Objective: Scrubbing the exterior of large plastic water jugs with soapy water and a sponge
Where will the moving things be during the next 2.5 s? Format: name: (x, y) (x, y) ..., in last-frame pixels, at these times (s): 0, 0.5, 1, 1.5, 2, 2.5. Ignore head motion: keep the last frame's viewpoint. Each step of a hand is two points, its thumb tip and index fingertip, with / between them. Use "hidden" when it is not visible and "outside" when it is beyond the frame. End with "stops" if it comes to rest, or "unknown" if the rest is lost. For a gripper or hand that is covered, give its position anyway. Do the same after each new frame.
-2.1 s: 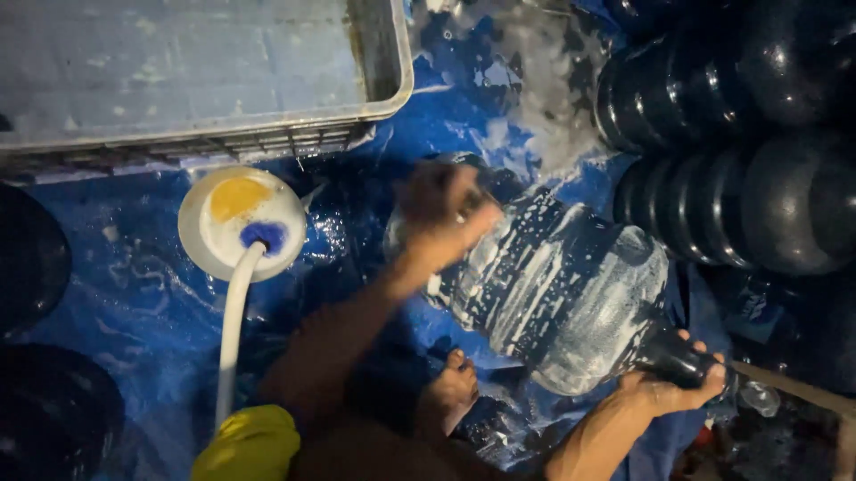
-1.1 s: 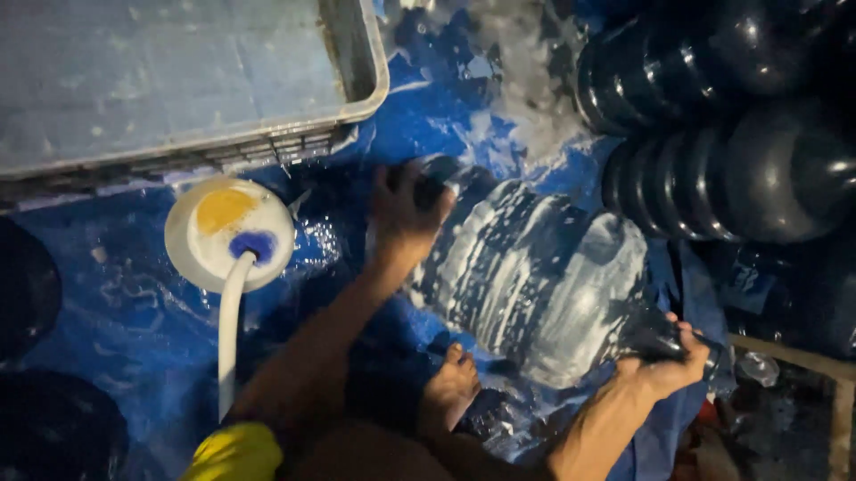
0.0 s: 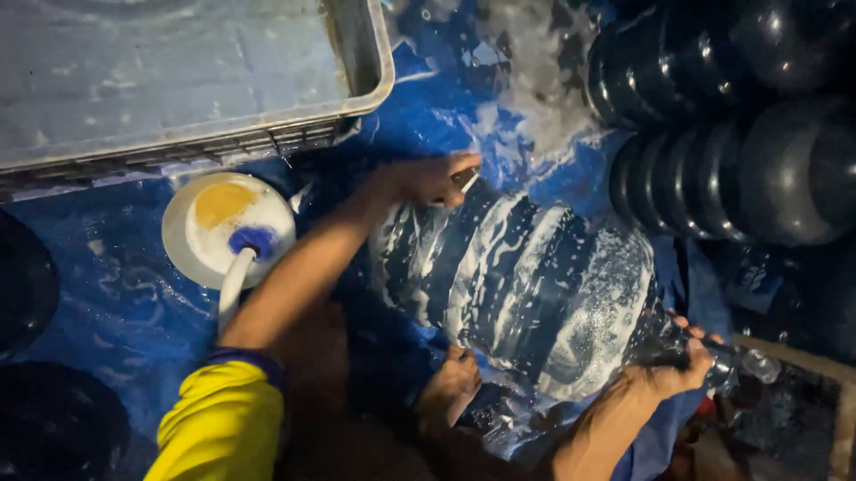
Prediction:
large soapy blue water jug with Aqua label: (528, 287) (539, 278) (540, 279) (536, 287) (556, 256) (524, 287)
dark scrubbing sponge: (463, 179) (464, 189) (468, 177) (449, 173) (433, 170) (418, 167)
left hand: (457, 199)/(481, 161) (466, 235)/(480, 191) (472, 195)/(474, 153) (463, 177)/(461, 170) (450, 226)/(444, 189) (423, 183)/(429, 151)
right hand: (700, 345)/(714, 345) (703, 317)/(710, 323) (705, 321)/(714, 327) (707, 325)/(718, 326) (702, 306)/(700, 312) (703, 343)/(727, 327)

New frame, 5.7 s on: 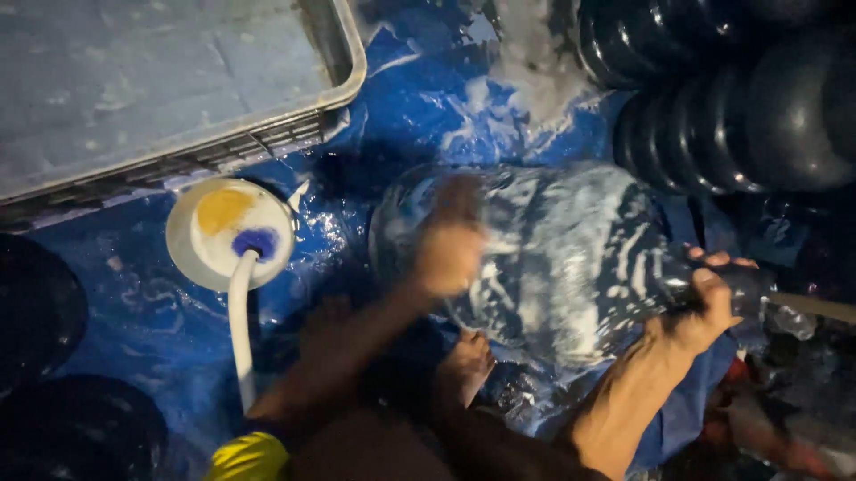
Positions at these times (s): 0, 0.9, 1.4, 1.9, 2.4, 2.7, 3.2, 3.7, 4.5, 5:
large soapy blue water jug with Aqua label: (542, 261) (548, 236) (531, 241) (529, 240) (512, 237) (524, 241) (526, 243) (528, 244) (532, 243) (514, 283)
left hand: (467, 233)/(479, 184) (516, 218)/(524, 171) (435, 202)/(435, 164) (439, 211)/(440, 168) (482, 271)/(487, 217) (515, 222)/(516, 170) (503, 256)/(507, 241) (476, 231)/(482, 207) (379, 295)/(363, 267) (417, 166)/(413, 160)
right hand: (703, 276)/(735, 269) (692, 298)/(716, 280) (686, 301)/(711, 272) (681, 289)/(706, 260) (675, 292)/(696, 259) (693, 255)/(726, 249) (701, 261)/(728, 258) (705, 266)/(731, 263) (708, 269)/(726, 267) (694, 320)/(717, 290)

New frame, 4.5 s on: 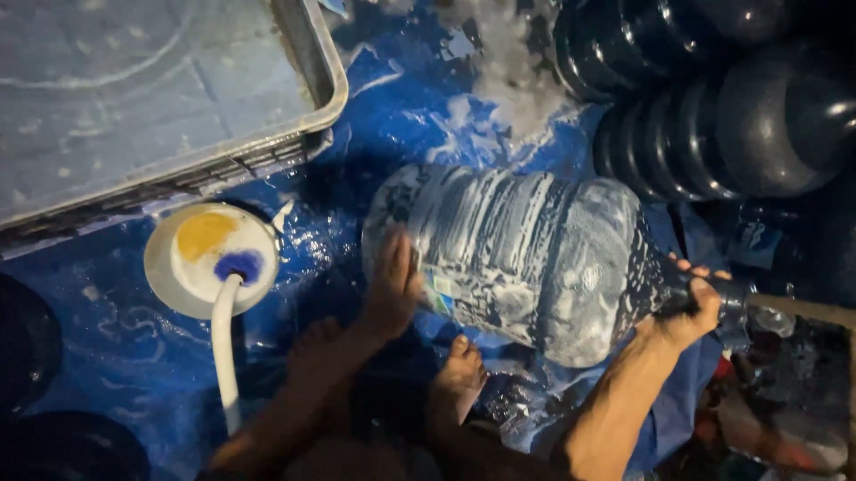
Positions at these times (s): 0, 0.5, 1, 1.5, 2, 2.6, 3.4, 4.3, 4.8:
large soapy blue water jug with Aqua label: (522, 263) (505, 304) (534, 284) (527, 274) (509, 290) (518, 254) (508, 254) (496, 262) (513, 227)
dark scrubbing sponge: hidden hidden (347, 211) (391, 203) (435, 195) hidden hidden (481, 179) (484, 171)
left hand: (370, 321)/(354, 293) (405, 190)/(401, 184) (342, 205)/(346, 204) (404, 257)/(377, 212) (443, 186)/(452, 188) (441, 297)/(428, 257) (471, 228)/(476, 185) (487, 164)/(508, 137) (497, 253)/(492, 202)
right hand: (694, 286)/(711, 283) (684, 337)/(705, 306) (731, 338)/(764, 305) (692, 302)/(712, 297) (677, 291)/(702, 269) (689, 258)/(704, 259) (684, 242)/(705, 236) (656, 271)/(684, 249) (673, 254)/(700, 241)

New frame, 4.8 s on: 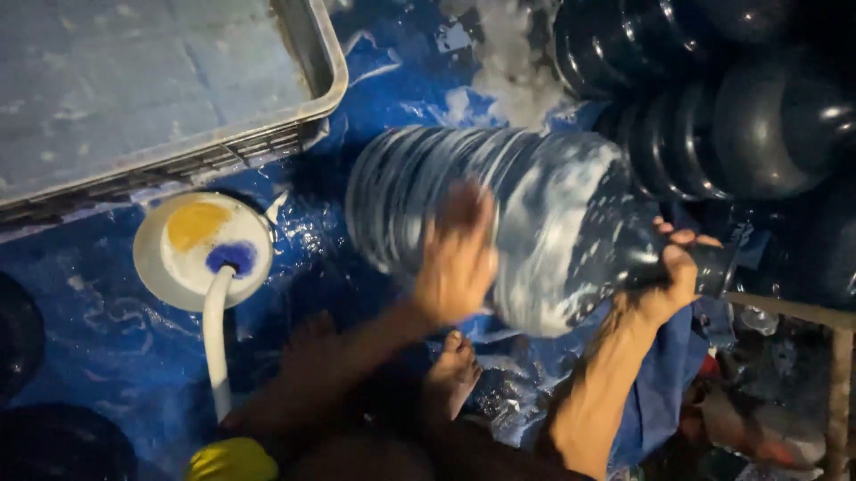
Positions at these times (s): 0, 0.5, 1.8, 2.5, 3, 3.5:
large soapy blue water jug with Aqua label: (511, 224) (482, 272) (503, 273) (511, 265) (506, 259) (521, 257)
dark scrubbing sponge: (483, 167) (485, 160) hidden (369, 265) (365, 239) (380, 238)
left hand: (495, 251)/(491, 200) (495, 143)/(512, 127) (387, 212)/(390, 181) (374, 241)/(362, 206) (357, 210)/(332, 174) (395, 214)/(370, 181)
right hand: (669, 257)/(696, 244) (641, 277)/(687, 254) (674, 316)/(695, 302) (673, 284)/(668, 275) (684, 284)/(703, 281) (715, 315)/(686, 302)

